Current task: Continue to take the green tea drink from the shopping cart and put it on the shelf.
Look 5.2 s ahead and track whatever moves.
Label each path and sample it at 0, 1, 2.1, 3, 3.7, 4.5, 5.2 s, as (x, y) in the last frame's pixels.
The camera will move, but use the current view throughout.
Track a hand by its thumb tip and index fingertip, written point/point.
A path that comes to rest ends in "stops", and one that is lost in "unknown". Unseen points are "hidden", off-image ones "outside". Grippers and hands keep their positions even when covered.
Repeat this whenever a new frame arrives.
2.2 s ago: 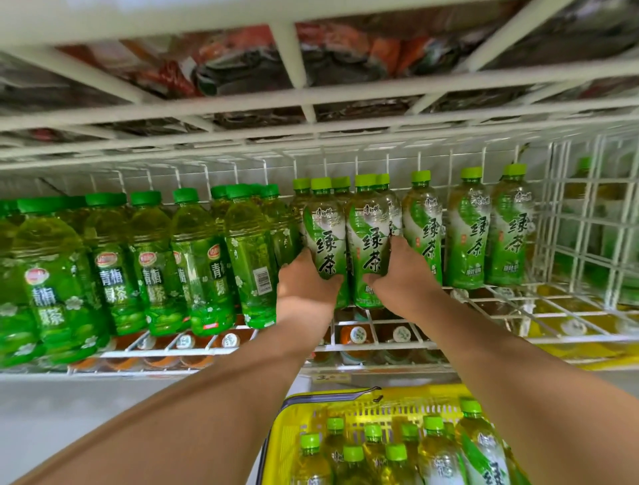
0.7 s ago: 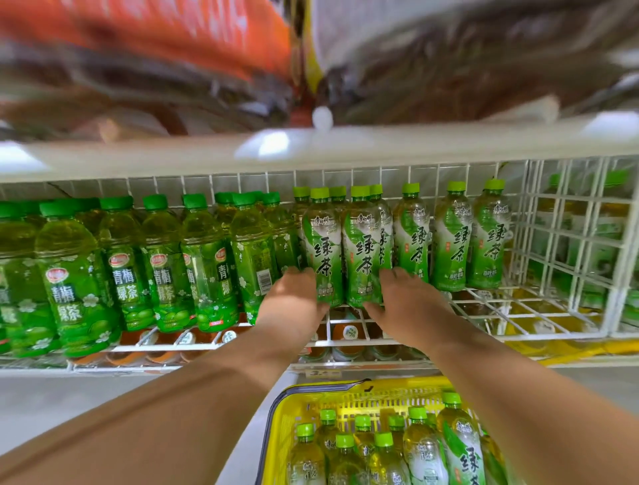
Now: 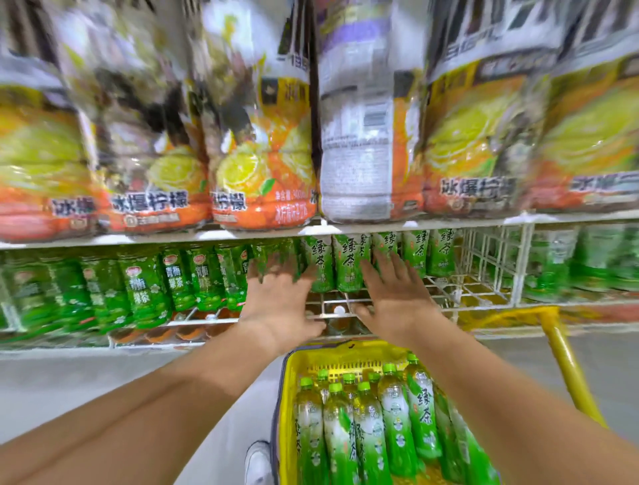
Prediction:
green tea bottle with lime cap: (340, 435) (340, 435) (340, 435) (340, 435) (333, 428) (340, 436) (375, 425)
green tea bottle with lime cap: (477, 445) (477, 445) (477, 445) (477, 445) (458, 432) (459, 436) (460, 426)
left hand: (328, 317)/(317, 258) (355, 428)/(308, 284) outside/(392, 465) (398, 479)/(352, 419) (363, 456)/(327, 435) (371, 460)/(348, 453) (412, 461)/(392, 443)
right hand: (352, 300)/(364, 255) (437, 411)/(466, 294) outside/(526, 427) (470, 474)/(471, 417) (456, 448)/(470, 422) (457, 447)/(459, 409) (447, 433)/(442, 408)

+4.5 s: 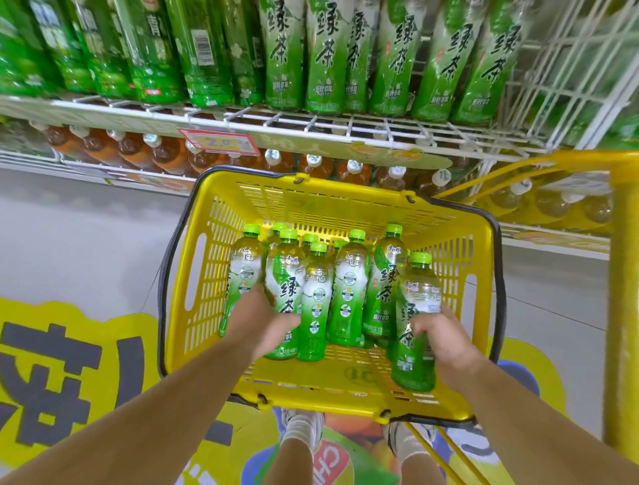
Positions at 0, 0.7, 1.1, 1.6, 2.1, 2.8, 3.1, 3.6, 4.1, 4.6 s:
green tea bottle with lime cap: (286, 294) (322, 290) (343, 265) (357, 316) hidden (499, 68) (441, 88) (376, 19) (380, 20) (386, 30)
green tea bottle with lime cap: (416, 320) (415, 302) (450, 287) outside hidden outside (575, 78) (492, 23) (447, 30) (435, 42)
left hand: (299, 318)/(275, 305) (337, 325)/(321, 302) (358, 321)/(340, 278) outside/(335, 318) unknown
right hand: (408, 328)/(430, 295) (393, 305)/(401, 280) (430, 295)/(437, 267) unknown

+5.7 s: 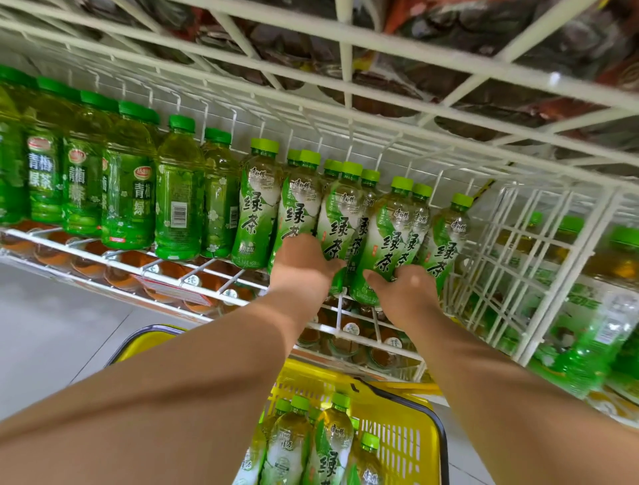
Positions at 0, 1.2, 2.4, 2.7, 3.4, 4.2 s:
green tea bottle with lime cap: (340, 226) (336, 239) stops
left hand: (344, 257)/(314, 271) (313, 408)/(275, 238) unknown
right hand: (368, 268)/(393, 288) (378, 382)/(408, 280) unknown

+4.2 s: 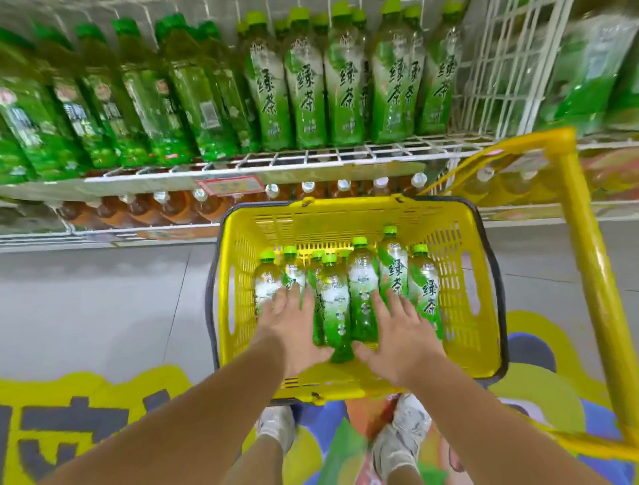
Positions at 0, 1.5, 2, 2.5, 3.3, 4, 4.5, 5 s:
green tea bottle with lime cap: (334, 307) (311, 296) (308, 284) (305, 271) (361, 100) (534, 50) (449, 76) (429, 68)
green tea bottle with lime cap: (363, 290) (361, 293) (379, 283) (451, 282) outside (631, 67) (522, 57) (483, 57)
left hand: (334, 344)/(308, 280) (324, 307)/(300, 296) (326, 300)/(305, 285) (343, 298)/(298, 272) (426, 140)/(362, 127) (558, 62)/(524, 75) (471, 79)/(432, 112) (449, 75)/(415, 88)
right hand: (351, 336)/(375, 283) (347, 316)/(378, 279) (367, 316)/(401, 267) (422, 356)/(474, 261) (593, 246)/(628, 115) (626, 109)/(621, 67) (503, 89)/(517, 72) (470, 95)/(484, 70)

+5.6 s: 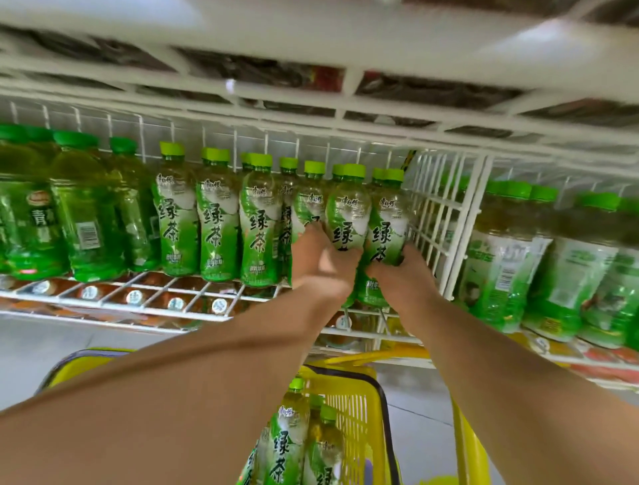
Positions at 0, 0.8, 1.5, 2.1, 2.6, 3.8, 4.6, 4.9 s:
left hand: (356, 245)/(332, 240) (357, 249)/(340, 243) (357, 254)/(337, 245) (349, 267)/(333, 272) (335, 293)/(333, 258) (159, 392)/(176, 271) outside/(7, 472) outside
right hand: (367, 265)/(379, 245) (380, 266)/(399, 259) (384, 273)/(396, 267) (388, 277)/(402, 264) (372, 285)/(393, 274) (238, 385)/(306, 297) outside outside

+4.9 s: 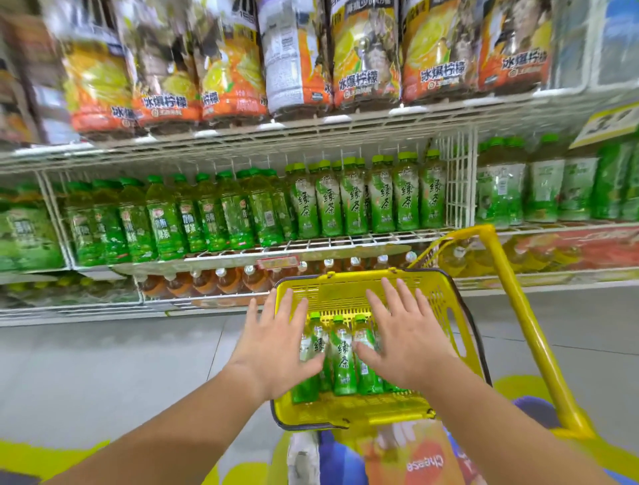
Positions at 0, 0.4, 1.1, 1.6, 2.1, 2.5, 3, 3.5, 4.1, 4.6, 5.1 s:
green tea bottle with lime cap: (305, 370) (305, 370) (305, 370) (305, 370) (302, 344) (306, 347) (336, 358) (336, 354) (317, 312) (259, 276) (205, 254)
green tea bottle with lime cap: (395, 328) (395, 328) (395, 328) (395, 328) (395, 327) (393, 327) (382, 341) (388, 344) (388, 308) (374, 268) (333, 235)
left hand: (327, 351)/(304, 294) (311, 364)/(292, 313) (340, 374)/(318, 333) (334, 367)/(298, 341) (311, 367)/(294, 350) (314, 373)/(296, 350) (353, 368)/(332, 365) (346, 367)/(318, 353) (334, 332)/(308, 312) (291, 301)/(252, 271) (236, 281)/(198, 255)
right hand: (351, 337)/(368, 284) (325, 357)/(339, 306) (365, 380)/(381, 339) (380, 371)/(391, 333) (391, 340)/(404, 328) (385, 336)/(401, 327) (380, 352)/(392, 342) (384, 352)/(398, 346) (378, 318)/(396, 317) (353, 276)/(375, 271) (308, 237)/(336, 237)

